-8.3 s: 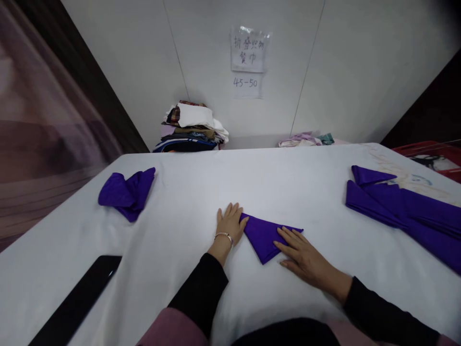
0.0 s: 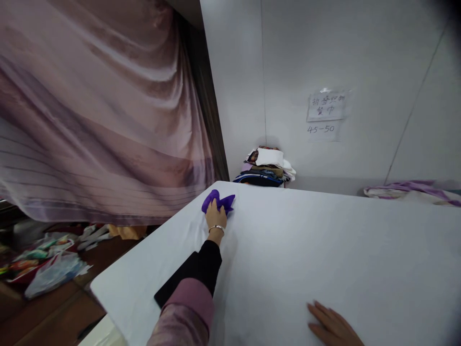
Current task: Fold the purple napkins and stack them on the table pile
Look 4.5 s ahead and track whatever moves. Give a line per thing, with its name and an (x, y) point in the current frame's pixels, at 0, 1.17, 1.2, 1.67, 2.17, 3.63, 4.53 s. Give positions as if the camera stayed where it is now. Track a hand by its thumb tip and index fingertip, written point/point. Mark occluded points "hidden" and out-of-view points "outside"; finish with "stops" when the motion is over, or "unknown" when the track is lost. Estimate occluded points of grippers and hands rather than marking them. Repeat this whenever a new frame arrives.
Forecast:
purple cloth napkin: (215, 202) (333, 289) (333, 289) (338, 294) (342, 307) (364, 305) (373, 309)
left hand: (222, 207)/(216, 199) (356, 345)/(344, 300) outside/(351, 310) (311, 270)/(305, 273) (282, 235)/(282, 232) (346, 345)/(349, 341) (328, 295)/(329, 300)
right hand: (318, 344)/(307, 326) (363, 290)/(351, 284) (363, 290)/(351, 285) (374, 296)/(365, 289) (390, 283)/(384, 273) unknown

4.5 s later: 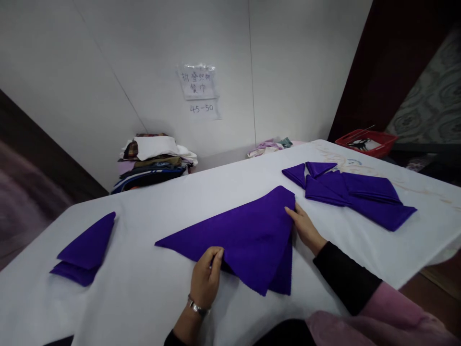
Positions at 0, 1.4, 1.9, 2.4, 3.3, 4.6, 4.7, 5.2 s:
purple cloth napkin: (249, 237) (255, 246) (235, 219) (237, 226) (249, 248) (256, 249) stops
left hand: (222, 253)/(225, 255) (203, 251)/(206, 253) (173, 201)/(170, 198) (165, 239)/(162, 240) (203, 340)/outside (214, 258)/(219, 256) (214, 258)/(219, 259) (186, 267)/(196, 255)
right hand: (286, 208)/(284, 200) (272, 215)/(272, 225) (221, 191)/(214, 183) (269, 287)/(253, 268) (319, 229)/(306, 230) (255, 323)/(239, 332) (260, 316)/(243, 321) (277, 292)/(270, 299)

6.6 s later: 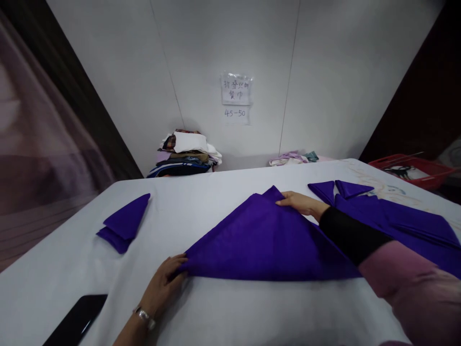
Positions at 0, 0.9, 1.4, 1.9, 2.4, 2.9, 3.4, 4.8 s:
purple cloth napkin: (264, 243) (254, 236) (254, 235) (252, 235) (252, 236) (257, 234) (259, 234) (264, 231)
left hand: (187, 272)/(190, 267) (183, 255)/(179, 257) (181, 255)/(177, 260) (181, 255)/(177, 260) (180, 254)/(176, 260) (178, 253)/(175, 261) (176, 255)/(172, 252) unknown
right hand: (276, 207)/(271, 206) (261, 197)/(264, 200) (261, 196)/(263, 197) (243, 210)/(244, 199) (248, 204)/(251, 196) (234, 234)/(235, 217) (228, 256)/(226, 231) (348, 234)/(345, 223)

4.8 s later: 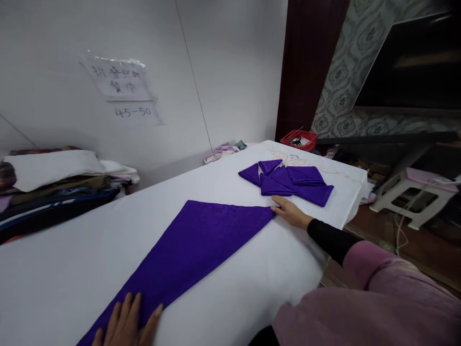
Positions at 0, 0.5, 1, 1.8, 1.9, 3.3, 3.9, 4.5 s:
right hand: (272, 208)/(269, 199) (272, 211)/(270, 206) (273, 209)/(269, 209) (277, 211)/(275, 208) (273, 214)/(270, 209) (254, 260)/(241, 244) (251, 261)/(239, 245) (248, 260)/(235, 245)

